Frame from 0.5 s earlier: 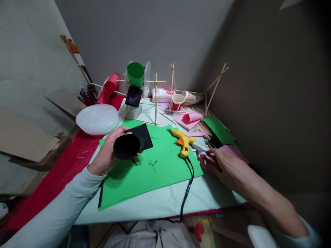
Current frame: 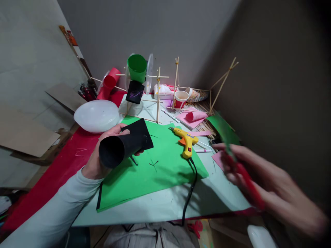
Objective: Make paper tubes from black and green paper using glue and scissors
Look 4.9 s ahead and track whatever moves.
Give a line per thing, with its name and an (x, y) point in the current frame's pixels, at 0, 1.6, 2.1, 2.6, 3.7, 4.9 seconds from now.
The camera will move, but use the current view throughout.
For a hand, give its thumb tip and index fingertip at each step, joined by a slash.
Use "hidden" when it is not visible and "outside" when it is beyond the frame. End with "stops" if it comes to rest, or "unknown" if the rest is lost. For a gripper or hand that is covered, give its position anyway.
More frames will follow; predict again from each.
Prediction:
black paper tube: (122, 147) hidden (134, 163) (130, 163) (131, 167) (132, 165)

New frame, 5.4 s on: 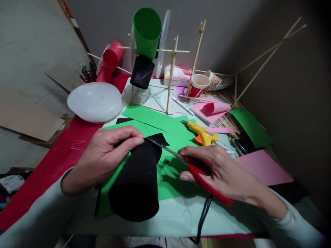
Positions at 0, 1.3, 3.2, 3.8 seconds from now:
black paper tube: (138, 179) (132, 147) hidden (139, 150)
red-handled scissors: (193, 170) (193, 164) (193, 163) (197, 165)
left hand: (143, 136)/(142, 147) (117, 108)/(142, 116) unknown
right hand: (178, 176)/(182, 169) (176, 163)/(183, 167) (179, 161)/(184, 161) (183, 161)/(188, 167)

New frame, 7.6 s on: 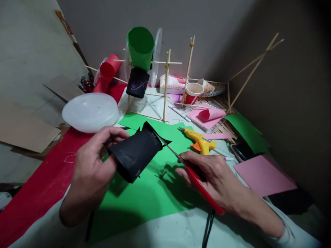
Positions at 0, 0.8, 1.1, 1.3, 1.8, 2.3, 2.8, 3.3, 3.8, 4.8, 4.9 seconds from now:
black paper tube: (136, 153) (139, 159) (143, 162) (142, 162) (142, 162) (141, 167) (146, 172) (145, 173) hidden hidden (143, 174)
red-handled scissors: (191, 175) (189, 175) (188, 174) (188, 175) (189, 175) (195, 179) (190, 178) (193, 181) (191, 180) (195, 184) (195, 183)
left hand: (121, 148)/(131, 142) (127, 154)/(135, 151) (125, 168)/(142, 157) (122, 158)/(135, 151) (124, 160)/(139, 149) (121, 166)/(145, 144) (128, 173)/(153, 151) (128, 173)/(149, 153) unknown
right hand: (176, 170)/(183, 175) (174, 171)/(183, 176) (170, 174)/(186, 176) (173, 172)/(184, 176) (172, 177)/(188, 177) (176, 190)/(189, 183) (171, 181)/(182, 172) (176, 179)/(187, 179) (171, 183)/(191, 178) (180, 178)/(191, 185) (181, 179)/(191, 185)

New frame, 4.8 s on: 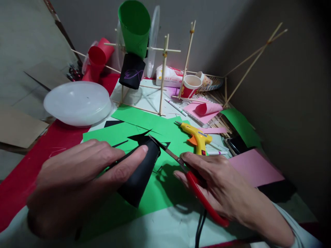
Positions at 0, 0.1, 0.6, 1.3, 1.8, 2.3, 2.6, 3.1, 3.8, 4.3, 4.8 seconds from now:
black paper tube: hidden (137, 170) (130, 178) (95, 146) (105, 125) (108, 129) (114, 134) (135, 147) (136, 158) stops
red-handled scissors: (191, 178) (191, 177) (200, 166) (202, 178) (190, 179) (192, 174) (188, 156) (172, 140) (178, 146) (179, 148) (179, 150)
large curved black paper offcut: hidden hidden hidden (128, 162) (128, 162) (128, 162) (137, 149) (136, 118) stops
right hand: (176, 173)/(187, 179) (177, 174)/(187, 179) (183, 162)/(195, 167) (185, 189)/(187, 196) (167, 181)/(172, 175) (174, 172)/(182, 167) (168, 162)/(172, 158) (150, 151)/(164, 131) (153, 161)/(160, 141) (156, 163)/(158, 141) (155, 164)/(159, 142)

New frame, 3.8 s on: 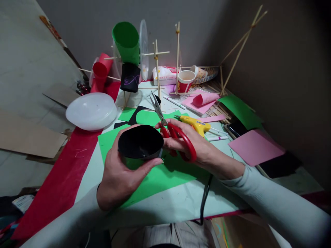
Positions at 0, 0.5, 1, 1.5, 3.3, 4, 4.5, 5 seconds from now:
black paper tube: (141, 145) (142, 146) (142, 146) (149, 153) (213, 104) (185, 120) (176, 127) (173, 129)
red-handled scissors: (173, 132) (174, 133) (173, 134) (175, 132) (214, 122) (208, 126) (201, 128) (198, 133)
large curved black paper offcut: (136, 114) (136, 114) (136, 114) (136, 114) (104, 124) (99, 144) (124, 194) (99, 221)
left hand: (159, 158)/(142, 128) (160, 162)/(143, 129) (160, 167)/(143, 134) (138, 137)/(146, 121) (113, 130)/(112, 132) (113, 148)/(111, 149) (146, 166)/(146, 166) (97, 219)/(111, 188)
right hand: (153, 145)/(159, 131) (155, 145)/(158, 131) (154, 145)/(158, 132) (165, 145)/(165, 128) (201, 118)/(202, 119) (187, 132)/(188, 122) (181, 136)/(185, 128) (181, 140)/(179, 129)

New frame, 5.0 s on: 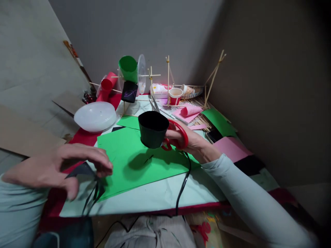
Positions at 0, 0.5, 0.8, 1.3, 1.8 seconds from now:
black paper tube: (153, 129) (154, 127) (148, 125) (141, 133) (124, 128)
red-handled scissors: (171, 132) (172, 128) (167, 127) (164, 131) (161, 132)
left hand: (89, 192)/(103, 172) (103, 187)/(130, 172) (153, 139)/(141, 116) (155, 142)/(149, 131) (146, 136)/(139, 127)
right hand: (156, 135)/(159, 130) (157, 130)/(160, 126) (153, 129)/(161, 125) (149, 133)/(156, 126) (144, 135)/(152, 127)

